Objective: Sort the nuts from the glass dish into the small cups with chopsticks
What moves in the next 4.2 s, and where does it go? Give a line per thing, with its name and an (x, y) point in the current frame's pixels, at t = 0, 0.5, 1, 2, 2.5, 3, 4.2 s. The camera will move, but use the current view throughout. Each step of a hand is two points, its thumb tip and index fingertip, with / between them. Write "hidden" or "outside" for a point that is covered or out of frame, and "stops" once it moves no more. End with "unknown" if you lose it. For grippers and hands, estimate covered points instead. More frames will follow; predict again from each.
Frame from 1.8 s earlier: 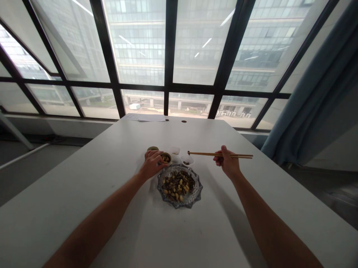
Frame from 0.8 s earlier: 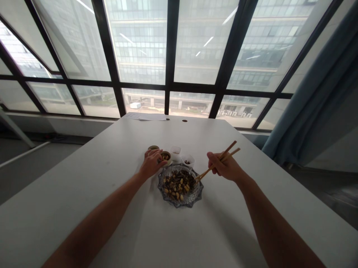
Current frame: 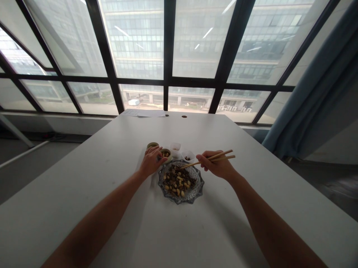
pair of wooden chopsticks: (208, 160) (209, 159) (209, 159) (211, 158) (217, 155) stops
small dark raisin: hidden hidden hidden (182, 162) (188, 149) (190, 148) hidden
left hand: (166, 158)/(162, 157) (166, 158)/(162, 157) (166, 161)/(163, 157) (162, 162)/(165, 154) (163, 162)/(165, 153) (167, 161)/(165, 151) (167, 161)/(163, 148)
right hand: (197, 155)/(201, 165) (198, 154)/(201, 164) (199, 152)/(201, 162) (215, 146)/(210, 156) (223, 144)/(218, 154) (226, 143)/(221, 152) (224, 143)/(218, 153)

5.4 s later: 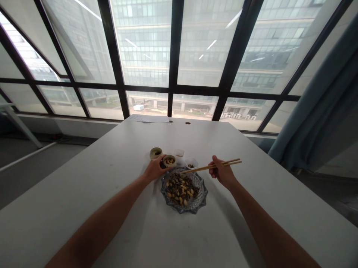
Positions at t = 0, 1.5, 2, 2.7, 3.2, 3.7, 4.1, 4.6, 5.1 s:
pair of wooden chopsticks: (211, 167) (212, 169) (209, 169) (222, 163) (215, 168) (213, 172) stops
right hand: (213, 156)/(210, 166) (214, 156)/(214, 167) (214, 158)/(208, 167) (227, 153)/(220, 162) (213, 157)/(209, 169) (199, 168)/(208, 180) (199, 168)/(210, 181) stops

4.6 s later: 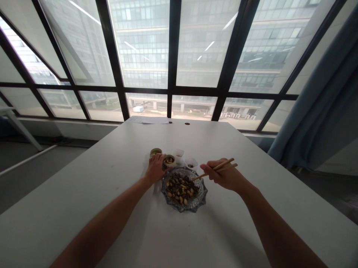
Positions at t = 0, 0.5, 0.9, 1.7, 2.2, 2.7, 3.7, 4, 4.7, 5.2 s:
pair of wooden chopsticks: (214, 170) (213, 171) (212, 173) (212, 172) (222, 163) (222, 163) (209, 171) (210, 170) (205, 174) (213, 163)
small dark raisin: hidden hidden hidden hidden (184, 177) (191, 160) hidden hidden hidden hidden
right hand: (200, 166)/(210, 179) (200, 166)/(211, 180) (197, 168)/(209, 181) (197, 167)/(208, 180) (218, 151)/(215, 165) (211, 155)/(213, 167) (197, 166)/(202, 179) (200, 163)/(204, 176) (196, 167)/(199, 180) (213, 151)/(208, 163)

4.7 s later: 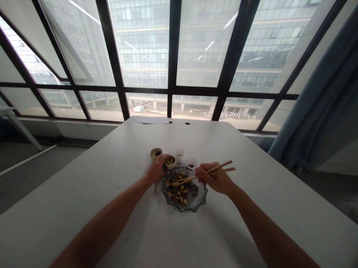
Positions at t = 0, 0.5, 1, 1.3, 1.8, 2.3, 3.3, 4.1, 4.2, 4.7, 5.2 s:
pair of wooden chopsticks: (205, 174) (212, 163) (218, 160) (204, 167) (210, 167) (204, 170) (216, 160) (221, 162) (222, 161) (205, 170) (202, 171)
pale nut: hidden (178, 168) (183, 152) (172, 156) hidden hidden hidden hidden hidden hidden hidden
left hand: (165, 169)/(170, 155) (167, 166)/(168, 153) (171, 167)/(168, 152) (171, 167)/(169, 152) (168, 167)/(170, 154) (170, 165)/(171, 156) (159, 160)/(156, 159) stops
right hand: (195, 168)/(199, 180) (213, 151)/(208, 163) (223, 150)/(213, 158) (203, 159)/(197, 166) (207, 155)/(202, 168) (197, 162)/(197, 173) (222, 150)/(215, 160) (220, 151)/(213, 161) (220, 151)/(213, 160) (197, 163)/(199, 174) (195, 163)/(195, 173)

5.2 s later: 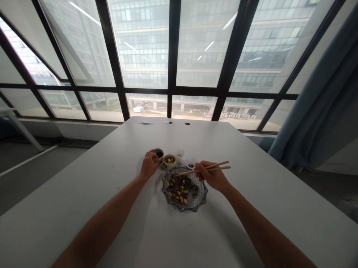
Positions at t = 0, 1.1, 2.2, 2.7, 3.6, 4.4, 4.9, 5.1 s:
pair of wooden chopsticks: (202, 170) (205, 169) (201, 171) (203, 172) (203, 176) (204, 177) (212, 170) (208, 169)
right hand: (195, 163)/(195, 172) (205, 159)/(200, 169) (199, 162)/(195, 170) (200, 164)/(195, 173) (200, 170)/(201, 178) (201, 169)/(203, 178) (204, 162)/(204, 172) (197, 161)/(200, 173)

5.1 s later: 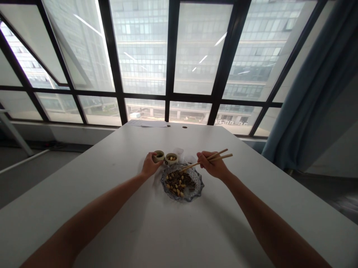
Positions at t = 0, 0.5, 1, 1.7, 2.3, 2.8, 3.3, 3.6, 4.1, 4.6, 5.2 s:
pair of wooden chopsticks: (206, 161) (199, 165) (199, 161) (200, 161) (202, 159) (209, 151) (211, 152) (214, 150) (215, 150) (199, 166) (204, 157)
small dark raisin: hidden hidden hidden hidden hidden (179, 158) (179, 154) (186, 155) hidden hidden hidden
right hand: (197, 153)/(199, 166) (187, 163)/(195, 171) (191, 156)/(197, 165) (190, 158)/(195, 165) (192, 155)/(199, 162) (203, 144)/(206, 154) (205, 143)/(207, 152) (207, 142)/(210, 152) (207, 142)/(209, 153) (189, 163)/(197, 170) (194, 150)/(196, 160)

